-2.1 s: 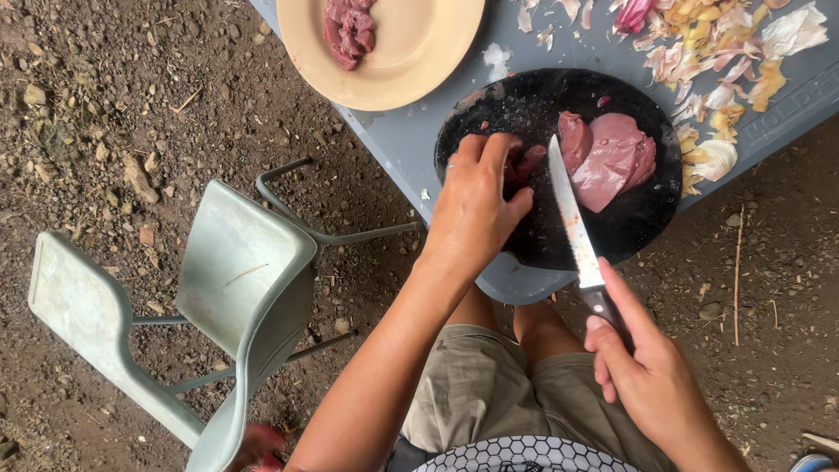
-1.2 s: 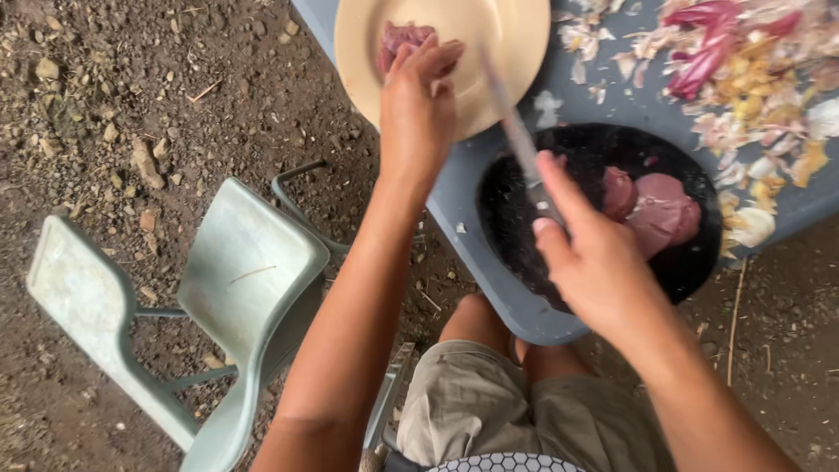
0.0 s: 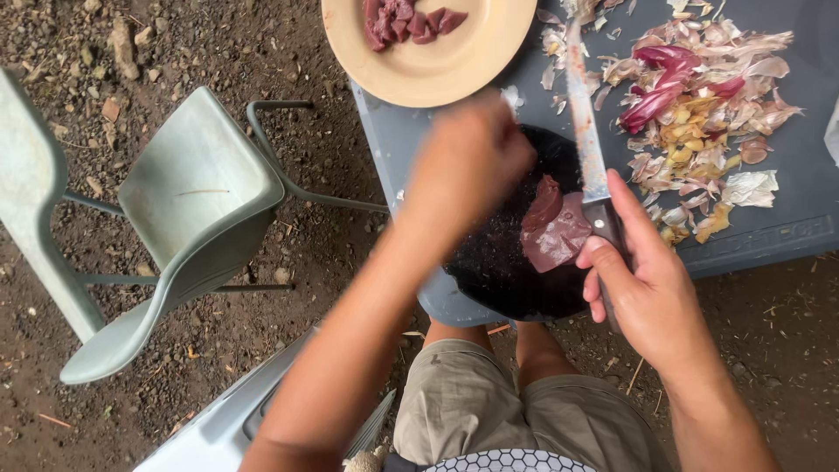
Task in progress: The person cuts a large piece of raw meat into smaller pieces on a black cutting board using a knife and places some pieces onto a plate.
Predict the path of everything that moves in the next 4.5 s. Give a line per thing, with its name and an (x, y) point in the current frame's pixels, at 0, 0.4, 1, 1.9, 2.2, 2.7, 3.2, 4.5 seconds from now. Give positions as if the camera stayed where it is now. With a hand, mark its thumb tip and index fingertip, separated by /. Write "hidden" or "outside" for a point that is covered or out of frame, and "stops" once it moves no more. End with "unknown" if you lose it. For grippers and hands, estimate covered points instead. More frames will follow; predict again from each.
kitchen knife with black handle: (591, 168) (606, 216) (532, 259) (519, 264) (500, 236) (520, 274) (504, 260) (546, 272)
strip of raw meat: (543, 203) (538, 183) (503, 188) (491, 193) (490, 195) (488, 204) (482, 201) (508, 217)
left hand: (513, 152)/(501, 137) (514, 199)/(524, 164) (493, 201)/(489, 184) (480, 217)/(475, 198) (479, 219)/(475, 202) (473, 221)/(469, 201) (469, 223)/(463, 209) (500, 218)/(501, 202)
right hand: (590, 246)/(609, 175) (606, 297)/(625, 228) (555, 352)/(552, 269) (541, 357)/(541, 279) (526, 326)/(522, 253) (544, 349)/(541, 284) (538, 352)/(525, 276) (563, 344)/(565, 274)

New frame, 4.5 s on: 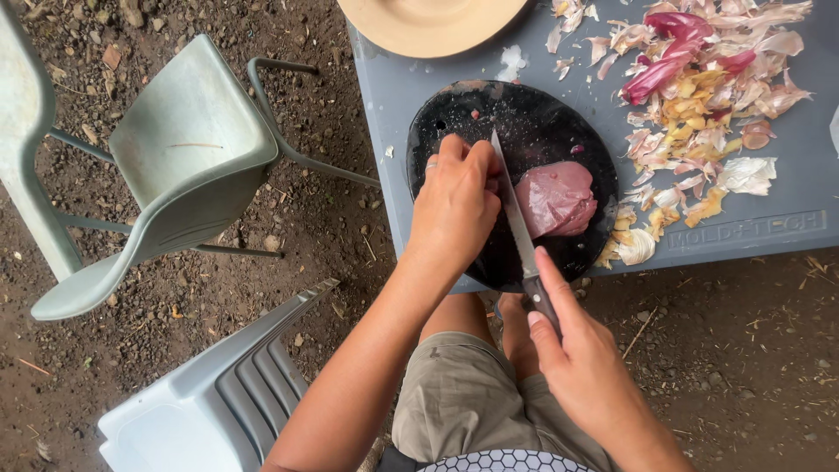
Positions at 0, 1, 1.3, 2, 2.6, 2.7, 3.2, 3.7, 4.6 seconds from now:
kitchen knife with black handle: (524, 245) (582, 96) (603, 133) (624, 215) (543, 259) (557, 274) (549, 220) (546, 233) (547, 243)
large piece of raw meat: (557, 199) (557, 199) (565, 200) (570, 194) (531, 185) (531, 185) (509, 174) (505, 166) (506, 168)
strip of raw meat: (493, 185) outside outside hidden hidden hidden hidden hidden hidden
left hand: (485, 188)/(488, 171) (494, 122)/(493, 84) (548, 230)/(563, 185) (560, 218)/(569, 164) (448, 179)/(467, 151) (445, 176)/(458, 147) (514, 211)/(508, 172) (515, 200)/(511, 168) (513, 195)/(506, 167)
right hand: (533, 319)/(544, 249) (562, 184)/(606, 98) (581, 215)/(625, 132) (636, 276)/(642, 222) (570, 308)/(563, 249) (591, 329)/(587, 271) (564, 290)/(567, 227) (561, 318)/(566, 251) (558, 323)/(560, 247)

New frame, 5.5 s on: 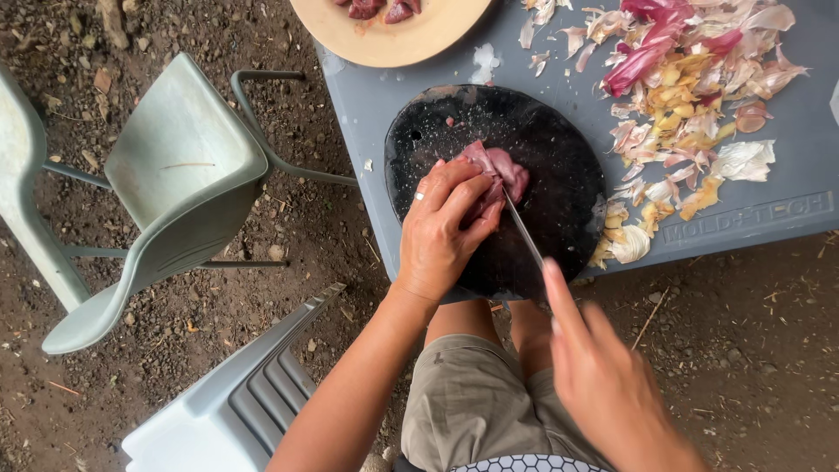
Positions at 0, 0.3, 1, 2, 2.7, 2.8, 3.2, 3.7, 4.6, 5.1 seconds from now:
kitchen knife with black handle: (537, 258) (507, 201) (523, 248) (484, 185) (507, 222) (535, 264) (526, 259) (511, 239) (513, 262) (479, 207)
left hand: (497, 207)/(488, 177) (495, 206)/(487, 179) (481, 201)/(471, 181) (482, 203)/(474, 179) (478, 206)/(474, 180) (478, 205)/(469, 178) (477, 203)/(465, 181) (468, 193)/(448, 173) (464, 219)/(449, 187) (462, 214)/(448, 184)
right hand: (546, 330)/(547, 254) (525, 289)/(527, 220) (546, 338)/(542, 256) (516, 270)/(506, 199) (533, 305)/(524, 230) (559, 352)/(552, 273) (551, 344)/(545, 262) (538, 321)/(529, 242) (535, 352)/(528, 267) (504, 292)/(496, 219)

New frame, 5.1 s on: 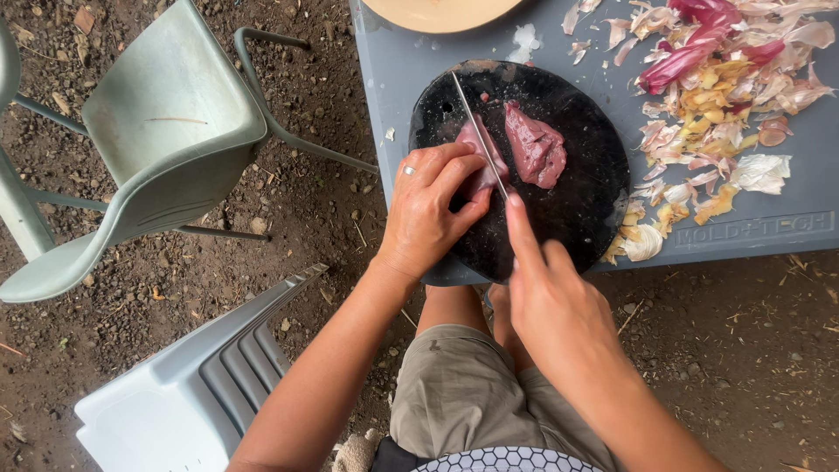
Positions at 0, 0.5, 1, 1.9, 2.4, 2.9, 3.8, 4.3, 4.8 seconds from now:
kitchen knife with black handle: (502, 187) (497, 169) (518, 225) (516, 215) (518, 225) (507, 214) (523, 237) (561, 262) (553, 247)
large piece of raw meat: (511, 149) (511, 147) (513, 146) (510, 146) (513, 143) (519, 142) (519, 139) (532, 139) (532, 139)
left hand: (484, 193)/(478, 159) (485, 191)/(479, 159) (478, 187)/(472, 157) (472, 185)/(464, 157) (476, 185)/(462, 161) (478, 190)/(467, 166) (471, 184)/(464, 167) (440, 187)/(483, 143) (471, 182)/(456, 164)
right hand: (515, 274)/(518, 201) (514, 256)/(511, 184) (533, 317)/(535, 235) (533, 289)/(540, 218) (541, 312)/(539, 237) (532, 298)/(527, 223) (547, 321)/(540, 238) (583, 347)/(585, 271) (568, 317)/(570, 250)

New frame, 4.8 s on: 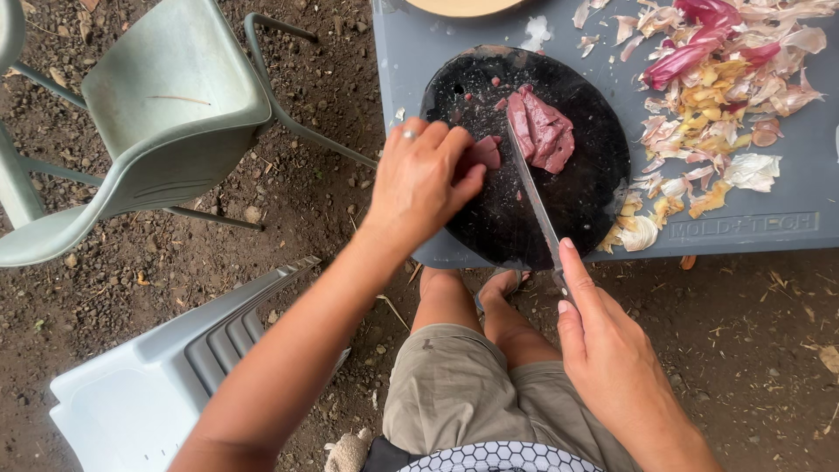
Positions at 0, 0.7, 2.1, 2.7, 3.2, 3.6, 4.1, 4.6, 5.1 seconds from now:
kitchen knife with black handle: (551, 237) (521, 222) (522, 217) (530, 246) (512, 226) (493, 199) (516, 237) (530, 225) (491, 210)
left hand: (476, 171)/(463, 152) (481, 171)/(482, 152) (483, 164)/(484, 132) (474, 151)/(468, 124) (468, 161)/(463, 135) (463, 163)/(462, 141) (462, 158)/(459, 136) (461, 163)/(453, 130) (447, 160)/(438, 128)
right hand: (561, 305)/(566, 242) (535, 305)/(538, 229) (534, 300)/(537, 224) (543, 327)/(547, 254) (531, 312)/(530, 232) (510, 278)/(510, 204) (534, 318)/(533, 241) (541, 290)/(545, 219) (516, 290)/(508, 211)

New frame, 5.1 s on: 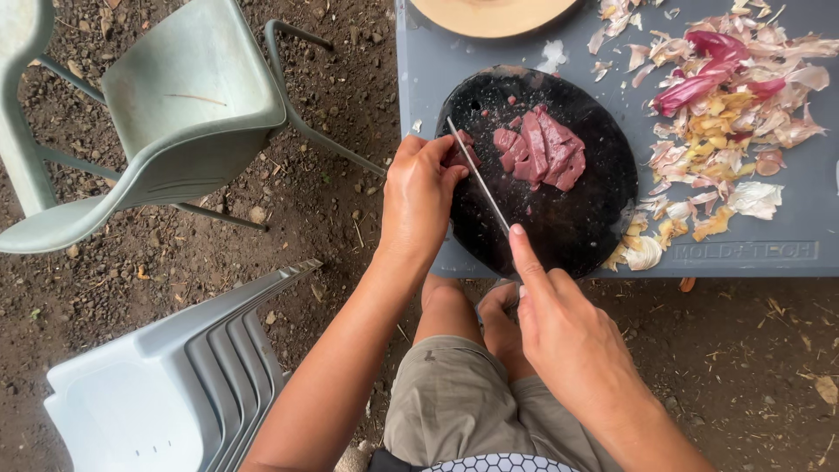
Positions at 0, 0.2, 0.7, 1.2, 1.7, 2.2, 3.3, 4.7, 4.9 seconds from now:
kitchen knife with black handle: (502, 222) (498, 219) (516, 251) (595, 245) (572, 226) (594, 183) (512, 206) (501, 227) (479, 230)
handful of raw meat chunks: (511, 149) (511, 149) (511, 149) (531, 154) (525, 140) outside outside stops
cluster of raw meat cubes: (461, 147) (462, 148) (465, 149) (472, 155) (480, 162) (488, 169) (474, 155) (446, 156) (434, 155)
left hand: (460, 171)/(453, 140) (458, 164)/(454, 146) (456, 161)/(451, 147) (528, 170)/(530, 137) (504, 158)/(514, 159) (511, 19)/(519, 7) (486, 165)/(495, 137) (451, 182)/(450, 125) (445, 170)/(446, 126)
right hand: (523, 302)/(519, 224) (519, 300)/(512, 221) (536, 326)/(534, 254) (594, 315)/(612, 248) (569, 296)/(590, 230) (581, 257)/(608, 192) (525, 262)/(529, 201) (513, 279)/(516, 220) (494, 281)/(494, 223)

